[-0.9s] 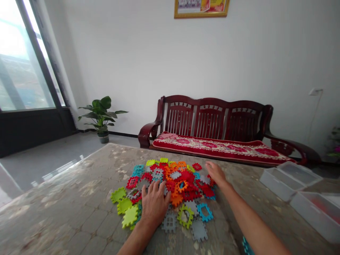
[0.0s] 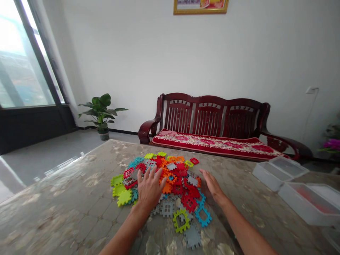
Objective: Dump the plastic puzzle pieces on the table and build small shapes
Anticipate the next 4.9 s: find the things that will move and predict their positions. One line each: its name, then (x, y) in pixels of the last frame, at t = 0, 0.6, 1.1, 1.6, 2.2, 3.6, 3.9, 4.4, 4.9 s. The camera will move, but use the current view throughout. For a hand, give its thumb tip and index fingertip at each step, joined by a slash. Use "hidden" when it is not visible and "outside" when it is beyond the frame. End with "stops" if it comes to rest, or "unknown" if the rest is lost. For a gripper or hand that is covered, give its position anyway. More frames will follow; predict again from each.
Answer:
pile of colorful puzzle pieces: (163, 186) (158, 184) (154, 183) (150, 181) (143, 177) (138, 181) (133, 183) (129, 182) (126, 183)
lime green square frame piece: (181, 220) (173, 213) (161, 213) (141, 211) (113, 208) hidden (119, 206) stops
left hand: (165, 178)/(164, 171) (213, 220)/(207, 200) (197, 219)/(197, 201) (176, 221)/(182, 203) (147, 221)/(158, 206) (157, 159)/(157, 155) (149, 160)/(149, 158) (179, 157)/(179, 154) (164, 161)/(166, 160)
right hand: (203, 171)/(197, 170) (219, 187)/(217, 183) stops

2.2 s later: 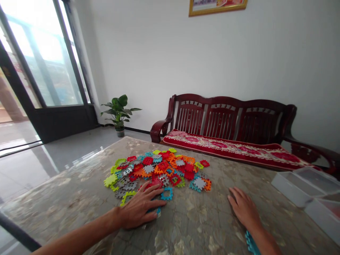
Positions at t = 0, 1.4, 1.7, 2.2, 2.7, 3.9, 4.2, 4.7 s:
pile of colorful puzzle pieces: (154, 174) (149, 178) (145, 179) (141, 177) (139, 178) (137, 180) (135, 179) (127, 180)
lime green square frame piece: (128, 198) hidden (104, 212) stops
left hand: (157, 216)/(168, 204) (167, 158)/(167, 154) (160, 158)/(160, 156) (189, 158)/(189, 155) (174, 161)/(176, 160) (192, 164)/(190, 161) (185, 165)/(184, 162) (178, 164)/(178, 163)

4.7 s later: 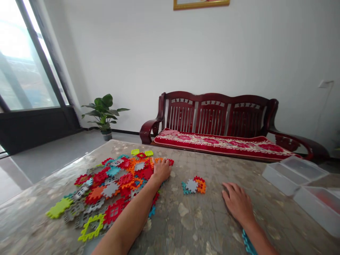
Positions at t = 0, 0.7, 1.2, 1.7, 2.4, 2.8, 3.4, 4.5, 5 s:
left hand: (170, 166)/(170, 164) (176, 162)/(176, 159) (210, 185)/(204, 174) (176, 172)/(176, 165) (245, 236)/(238, 213) (193, 203)/(190, 186) (171, 188)/(170, 180) (183, 194)/(182, 183) (182, 192)/(183, 182)
right hand: (226, 191)/(223, 184) (225, 191)/(223, 184) (225, 191)/(223, 184) (225, 191)/(223, 184) (238, 182)/(233, 178) (230, 190)/(226, 187) (231, 190)/(226, 187) (230, 189)/(223, 187) (230, 190)/(222, 189)

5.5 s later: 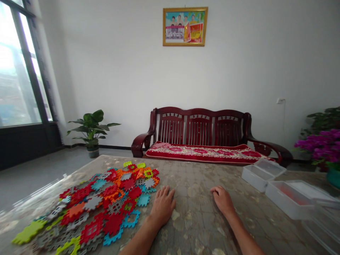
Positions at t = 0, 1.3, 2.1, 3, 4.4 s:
smaller bunch of colorful puzzle pieces: hidden hidden (148, 187) (169, 194) (197, 210)
left hand: (173, 199)/(174, 190) (165, 192)/(169, 184) (159, 189)/(155, 180) unknown
right hand: (216, 193)/(210, 193) (213, 194)/(207, 194) (213, 193)/(207, 194) (212, 193)/(207, 194) (214, 186)/(210, 184)

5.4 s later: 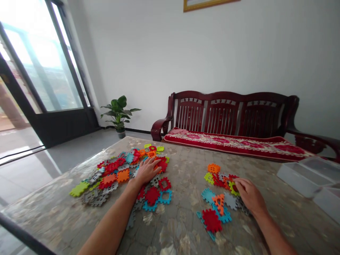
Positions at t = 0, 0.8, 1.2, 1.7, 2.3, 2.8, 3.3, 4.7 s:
pile of colorful puzzle pieces: (121, 178) (118, 171) (118, 171) (118, 171) (118, 171) (113, 174) (114, 173) (115, 169)
smaller bunch of colorful puzzle pieces: (220, 198) (201, 196) (208, 198) (218, 204) (227, 203) (229, 197) stops
left hand: (161, 167)/(161, 160) (194, 162)/(193, 156) (215, 171)/(216, 168) (208, 204)/(206, 177) (216, 199)/(218, 183) (163, 153)/(159, 146) (161, 154)/(158, 150) (172, 155)/(172, 151)
right hand: (237, 182)/(232, 181) (238, 181)/(232, 179) (239, 180)/(234, 176) (242, 180)/(238, 179) (242, 180)/(238, 180) (245, 182)/(240, 180) (244, 182)/(240, 181) (241, 181)/(238, 182)

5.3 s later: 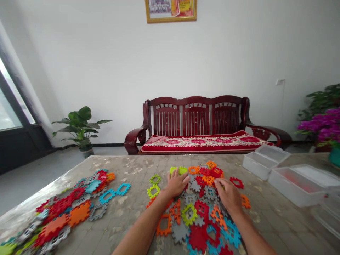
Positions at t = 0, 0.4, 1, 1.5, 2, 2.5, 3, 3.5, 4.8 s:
smaller bunch of colorful puzzle pieces: (198, 208) (197, 208) (196, 210) (196, 205) (195, 203) (196, 202) (193, 204) (198, 212) (209, 215)
left hand: (187, 178)/(186, 173) (163, 182)/(160, 175) (178, 169)/(179, 165) (188, 173)/(180, 161) (193, 178)/(191, 166) (169, 183)/(176, 175) (178, 183)/(179, 175) (177, 196)/(175, 180) (188, 202)/(190, 201)
right hand: (217, 181)/(215, 181) (229, 179)/(231, 177) (205, 174)/(201, 172) (207, 163)/(208, 161) (198, 166)/(197, 164) (200, 159)/(199, 156) (195, 169)/(196, 162) (198, 165)/(198, 161) (204, 198)/(198, 190)

